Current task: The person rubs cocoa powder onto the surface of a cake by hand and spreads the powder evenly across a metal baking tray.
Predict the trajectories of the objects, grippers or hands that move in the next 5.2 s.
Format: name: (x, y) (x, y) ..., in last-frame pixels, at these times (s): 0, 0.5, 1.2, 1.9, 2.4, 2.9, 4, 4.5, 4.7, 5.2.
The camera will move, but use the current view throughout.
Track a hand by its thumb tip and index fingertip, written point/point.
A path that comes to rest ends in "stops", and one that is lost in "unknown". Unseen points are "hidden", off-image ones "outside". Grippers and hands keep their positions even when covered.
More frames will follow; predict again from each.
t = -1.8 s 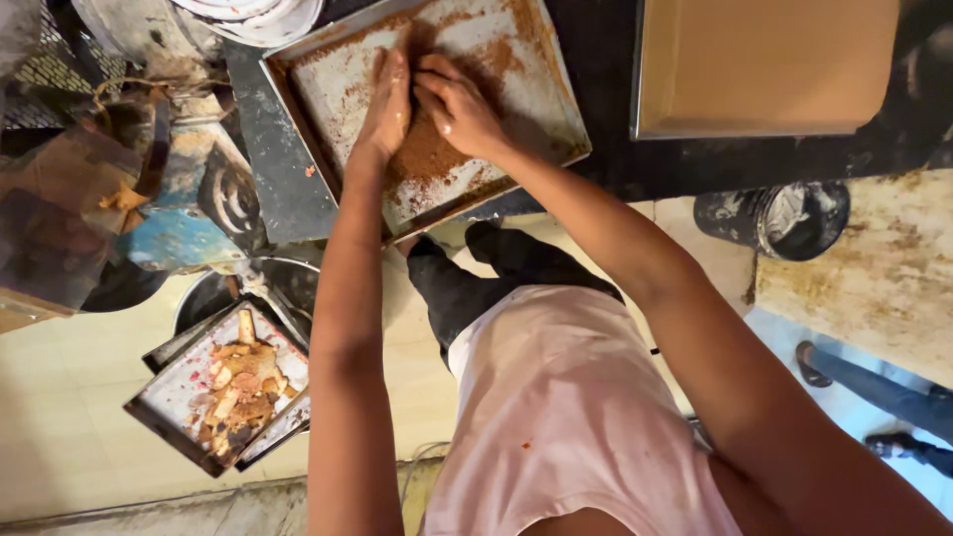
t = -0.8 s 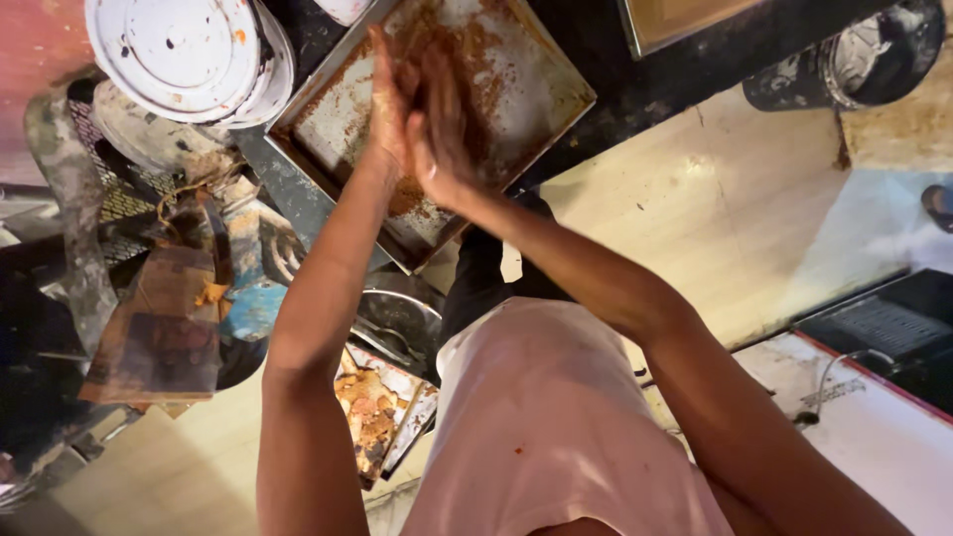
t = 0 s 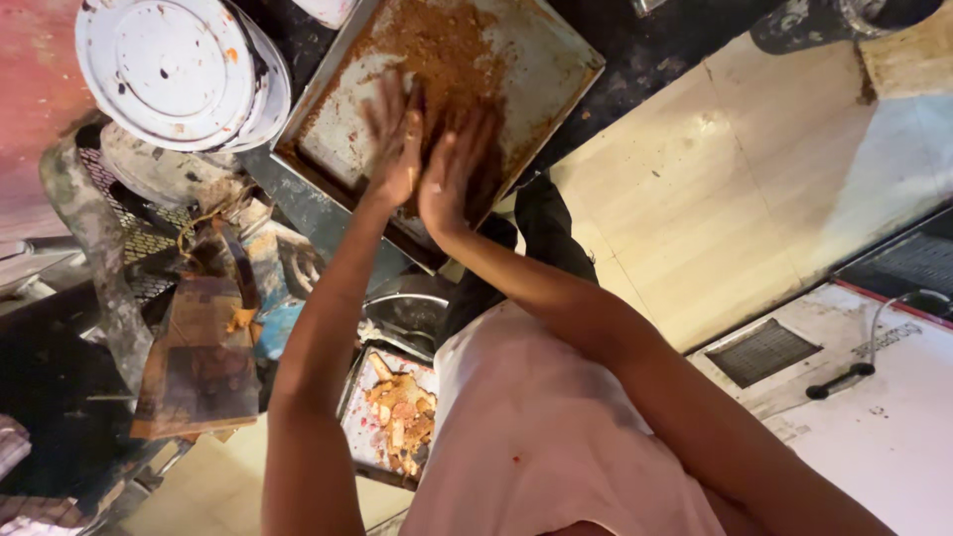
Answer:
left hand: (421, 113)/(412, 69) (391, 54)/(432, 48) (382, 51)/(423, 15) (423, 0)/outside (374, 17)/outside (331, 68)/(388, 45) (332, 204)/(355, 142) (315, 227)/(351, 162) (316, 230)/(341, 186) (310, 225)/(335, 166)
right hand: (451, 140)/(479, 108) (436, 111)/(445, 52) (442, 109)/(445, 31) (474, 65)/(484, 11) (422, 70)/outside (407, 68)/(390, 3) (358, 174)/(328, 156) (366, 196)/(328, 175) (369, 208)/(329, 178) (376, 199)/(327, 163)

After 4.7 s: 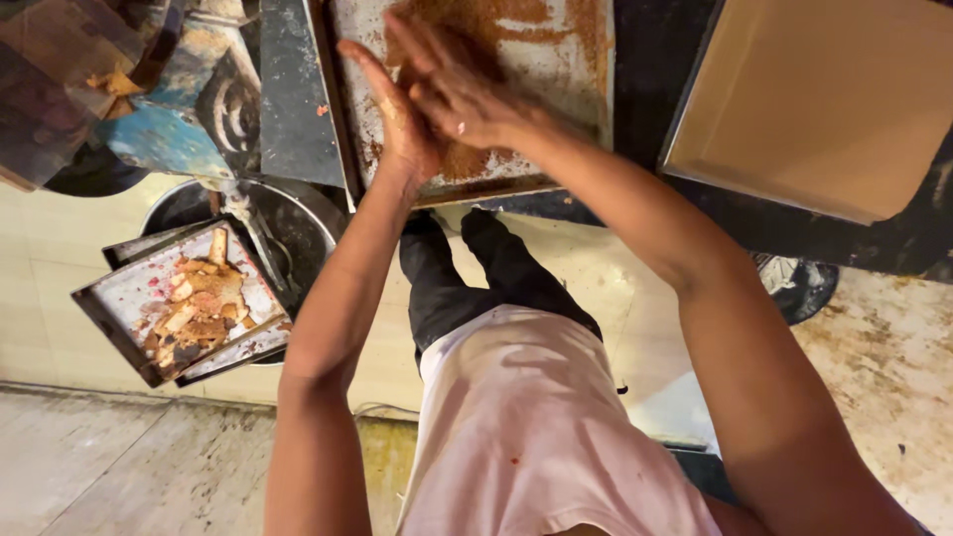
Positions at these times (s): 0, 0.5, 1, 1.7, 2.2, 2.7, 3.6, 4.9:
left hand: (343, 74)/(381, 50) (344, 65)/(400, 30) (362, 63)/(397, 15) (373, 28)/(428, 2) (342, 12)/outside (347, 25)/(381, 7) (390, 91)/(438, 55) (432, 42)/outside
right hand: (420, 114)/(401, 42) (444, 120)/(422, 32) (449, 105)/(414, 16) (445, 53)/outside (432, 81)/outside (460, 174)/(421, 147) (444, 101)/(436, 46) (559, 11)/outside

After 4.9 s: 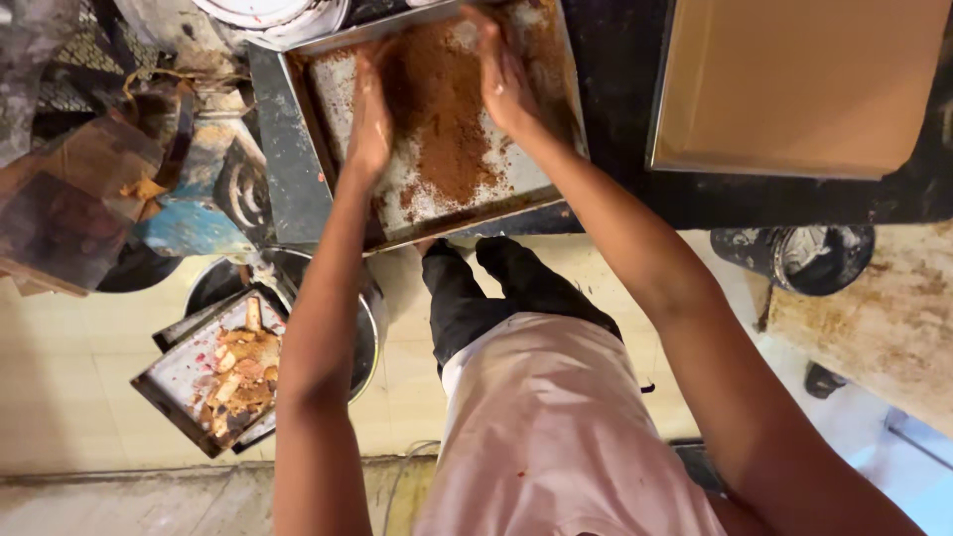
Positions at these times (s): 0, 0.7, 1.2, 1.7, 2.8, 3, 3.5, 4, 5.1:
metal baking tray with cocoa powder: (439, 119) (439, 119) (439, 119) (439, 119) (439, 119) (439, 119) (400, 45) (125, 110) (554, 3)
left hand: (381, 87)/(366, 39) outside outside outside outside (448, 45)/outside (302, 100)/(277, 72) (64, 260)/(55, 249) outside
right hand: (489, 37)/(463, 6) (463, 33)/outside outside (542, 3)/outside (490, 15)/outside (459, 23)/outside (520, 32)/(518, 14) outside (704, 31)/(699, 4)

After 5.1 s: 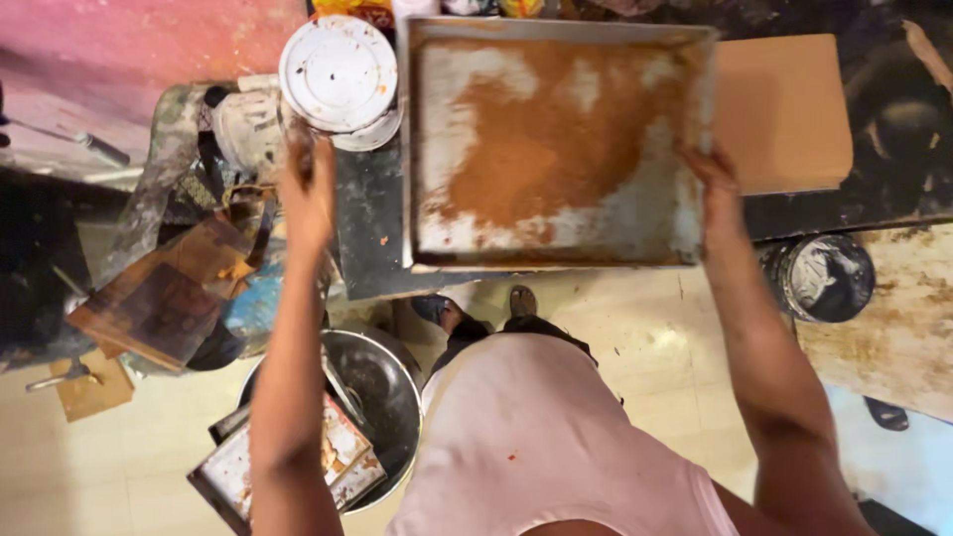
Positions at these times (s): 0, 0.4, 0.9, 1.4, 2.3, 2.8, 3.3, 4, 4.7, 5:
metal baking tray with cocoa powder: (557, 144) (566, 156) (449, 110) (492, 112) (542, 132) (483, 119) (565, 129) (574, 140) (543, 149) (521, 148)
white lidded bucket: (340, 80) (375, 103) hidden hidden hidden hidden (476, 127) stops
left hand: (324, 148)/(311, 128) (354, 92)/(328, 71) (265, 118)/(291, 101) (348, 145)/(364, 127) (407, 165)/(419, 146) (336, 175)/(350, 159) (372, 169)/(411, 133) (498, 178)/(490, 140) (442, 168)/(449, 141) (424, 172)/(414, 154)
right hand: (690, 147)/(680, 127) (707, 192)/(702, 172) (607, 133)/(605, 113) (687, 90)/(680, 70) (725, 84)/(714, 61) (698, 91)/(664, 70) (675, 110)/(660, 86) (696, 99)/(680, 79) (649, 124)/(639, 105) (628, 122)/(611, 106)

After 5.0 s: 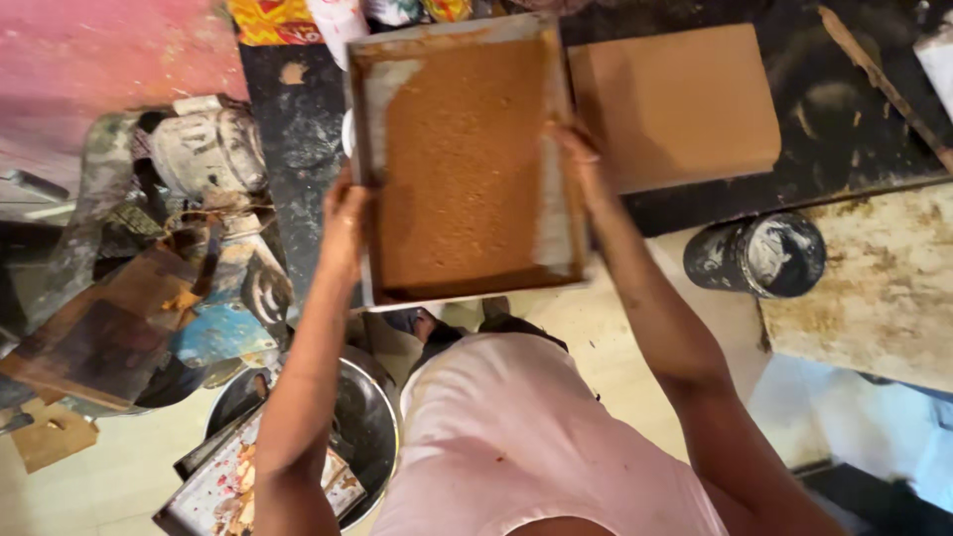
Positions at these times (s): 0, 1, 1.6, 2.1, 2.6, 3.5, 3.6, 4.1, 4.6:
metal baking tray with cocoa powder: (465, 161) (420, 152) (412, 108) (251, 215) stops
square tan frosted cake: (675, 107) (675, 107) (675, 107) (646, 142) (578, 152) (539, 140) stops
left hand: (362, 189)/(354, 172) (316, 164)/(311, 125) (352, 92)/(330, 42) (495, 157)/(500, 133) (444, 170)/(468, 161) (324, 303)/(341, 284) (320, 301)/(340, 283) (280, 309)/(302, 276) (286, 301)/(314, 272)
right hand: (552, 129)/(538, 115) (398, 204)/(355, 168) (449, 148)/(436, 124) (753, 129)/(742, 127) (705, 150)/(685, 141) (244, 208)/(221, 167) (220, 185)/(229, 164) (223, 188)/(268, 142) (213, 232)/(201, 191)

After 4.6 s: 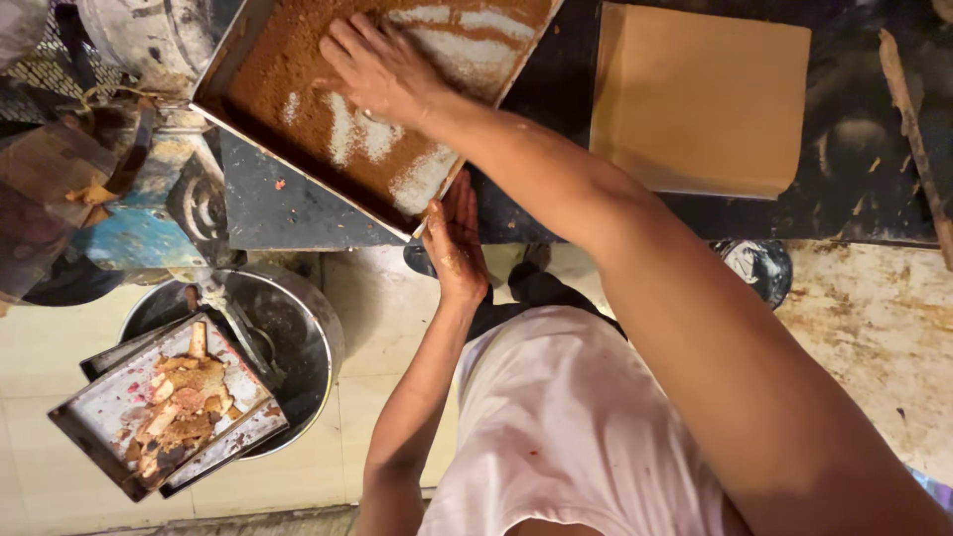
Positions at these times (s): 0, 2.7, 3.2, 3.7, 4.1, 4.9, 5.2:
right hand: (328, 91)/(328, 32) outside outside outside/(950, 136) outside/(925, 119) (394, 151)/(391, 138) (425, 150)/(424, 143)

